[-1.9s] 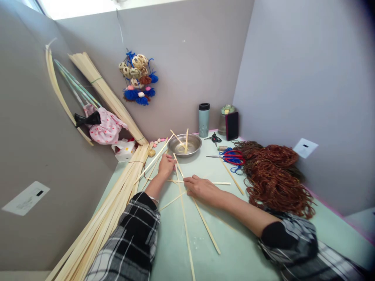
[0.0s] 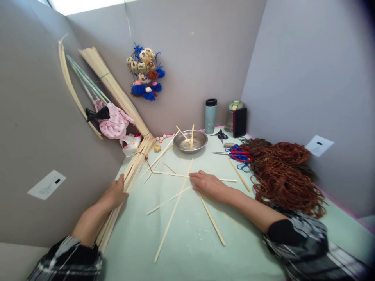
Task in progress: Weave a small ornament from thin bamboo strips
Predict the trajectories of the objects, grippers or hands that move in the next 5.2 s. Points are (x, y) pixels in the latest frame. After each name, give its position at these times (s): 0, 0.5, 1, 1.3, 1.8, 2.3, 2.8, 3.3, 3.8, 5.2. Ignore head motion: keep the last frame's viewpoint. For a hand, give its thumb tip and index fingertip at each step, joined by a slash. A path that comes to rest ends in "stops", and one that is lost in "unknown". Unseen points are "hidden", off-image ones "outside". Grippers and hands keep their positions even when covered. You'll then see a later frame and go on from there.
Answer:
interwoven thin bamboo strips: (186, 180) (187, 180) (189, 181) (188, 181) (188, 183) (191, 181) (190, 182) (190, 184) stops
left hand: (126, 193)/(122, 175) (156, 203)/(159, 184) (178, 193)/(177, 181) (178, 192)/(180, 179) (179, 194)/(181, 180) (180, 195)/(178, 180) (182, 195)/(181, 181) (181, 194)/(182, 183) (181, 195)/(182, 185) (184, 197)/(190, 180)
right hand: (195, 188)/(192, 185) (195, 188)/(192, 186) (202, 190)/(199, 181) (203, 196)/(199, 183) (204, 199)/(199, 184) (210, 194)/(212, 179) (209, 195)/(210, 180) (209, 195)/(206, 185) (209, 201)/(204, 185) (203, 201)/(192, 182)

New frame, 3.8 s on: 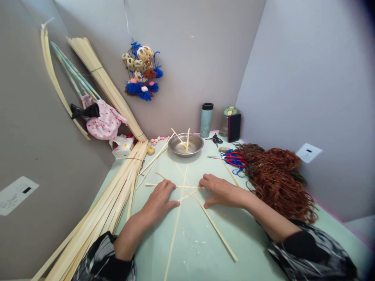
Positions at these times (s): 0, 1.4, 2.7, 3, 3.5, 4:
left hand: (177, 202)/(178, 191) (179, 203)/(186, 185) (194, 197)/(196, 197) (199, 202)/(196, 199) (205, 203)/(197, 201) (201, 203)/(198, 201)
right hand: (206, 207)/(201, 190) (200, 208)/(188, 187) (208, 209)/(204, 196) (229, 215)/(229, 222) (213, 194)/(211, 198) (172, 170)/(175, 167)

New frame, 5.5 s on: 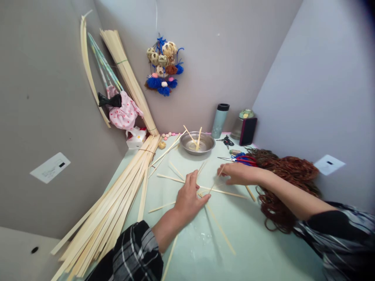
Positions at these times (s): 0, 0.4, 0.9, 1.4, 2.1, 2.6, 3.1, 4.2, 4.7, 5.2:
interwoven thin bamboo strips: (202, 192) (202, 192) (202, 188) (202, 190) (202, 189) (198, 188) (196, 187) (189, 188) (190, 189) (192, 189)
left hand: (208, 196)/(200, 173) (207, 196)/(204, 178) (207, 197)/(205, 183) (206, 196)/(209, 182) (203, 191)/(207, 180) (205, 191)/(205, 180) (198, 186)/(195, 172) (162, 181)/(165, 181) (181, 182)/(184, 182) (170, 210)/(180, 211)
right hand: (227, 180)/(219, 178) (226, 178)/(225, 179) (203, 173)/(203, 174) (202, 172)/(200, 172) (200, 188)/(197, 169) (193, 177)/(190, 177) (191, 172)/(189, 174) (190, 186)/(188, 180) (181, 187)/(187, 182) (188, 181)/(187, 181)

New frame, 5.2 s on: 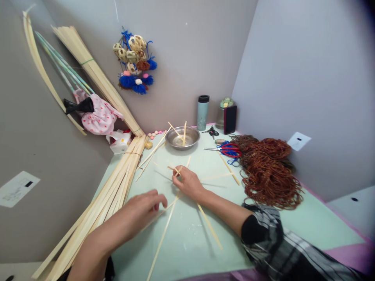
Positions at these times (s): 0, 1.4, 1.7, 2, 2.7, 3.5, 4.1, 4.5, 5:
interwoven thin bamboo strips: (180, 184) (183, 186) (182, 184) (178, 181) (182, 176) (184, 176) (186, 173) stops
right hand: (175, 177)/(174, 177) (177, 176)/(176, 176) (176, 177)/(174, 177) (174, 175)/(173, 177) (176, 174)/(177, 176) (182, 163)/(181, 168) (184, 164)/(181, 164) (183, 165)/(178, 158) (183, 163)/(176, 159)

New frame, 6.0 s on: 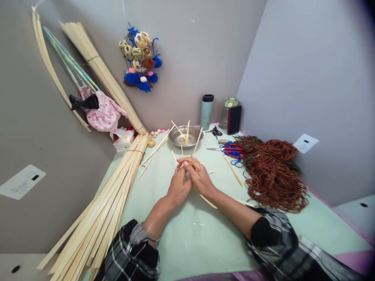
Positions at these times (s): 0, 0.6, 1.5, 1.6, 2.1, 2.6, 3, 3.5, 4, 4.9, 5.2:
interwoven thin bamboo strips: (189, 169) (158, 161) (172, 167) (172, 167) (175, 168) (169, 170) (171, 168) (174, 169) (174, 169) (185, 174) (189, 178)
left hand: (194, 173)/(197, 165) (156, 155)/(157, 154) (168, 160)/(165, 159) (168, 159)/(164, 156) (174, 160)/(175, 159) (167, 160)/(168, 157) (166, 160)/(168, 159) (174, 162)/(173, 157) (172, 160)/(174, 161) (187, 171)/(190, 176) (193, 176)/(199, 186)
right hand: (185, 162)/(178, 163) (182, 177)/(178, 177) (175, 178)/(176, 162) (175, 178)/(176, 162) (175, 181)/(175, 164) (175, 179)/(179, 175) (175, 177)/(181, 169) (173, 183)/(173, 173) (175, 179)/(171, 171) (185, 175)/(183, 157) (184, 177)/(182, 170)

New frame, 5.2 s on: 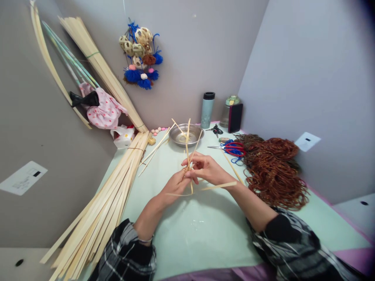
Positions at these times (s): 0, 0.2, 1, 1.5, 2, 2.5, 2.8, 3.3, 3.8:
interwoven thin bamboo strips: (189, 176) (190, 180) (190, 188) (172, 169) (173, 167) (172, 166) (173, 170) (168, 167) (175, 169)
left hand: (193, 173)/(199, 184) (195, 176)/(199, 187) (190, 175)/(201, 183) (172, 157)/(175, 164) (164, 156)/(168, 160) (166, 156)/(169, 160) (170, 158)/(174, 160) (166, 156)/(168, 159) (175, 160)/(178, 161)
right hand: (184, 175)/(182, 167) (182, 175)/(186, 174) (186, 170)/(188, 172) (196, 151)/(196, 150) (174, 173)/(172, 169) (183, 162)/(174, 168) (179, 167)/(173, 170) (188, 148)/(185, 150) (188, 140)/(188, 137)

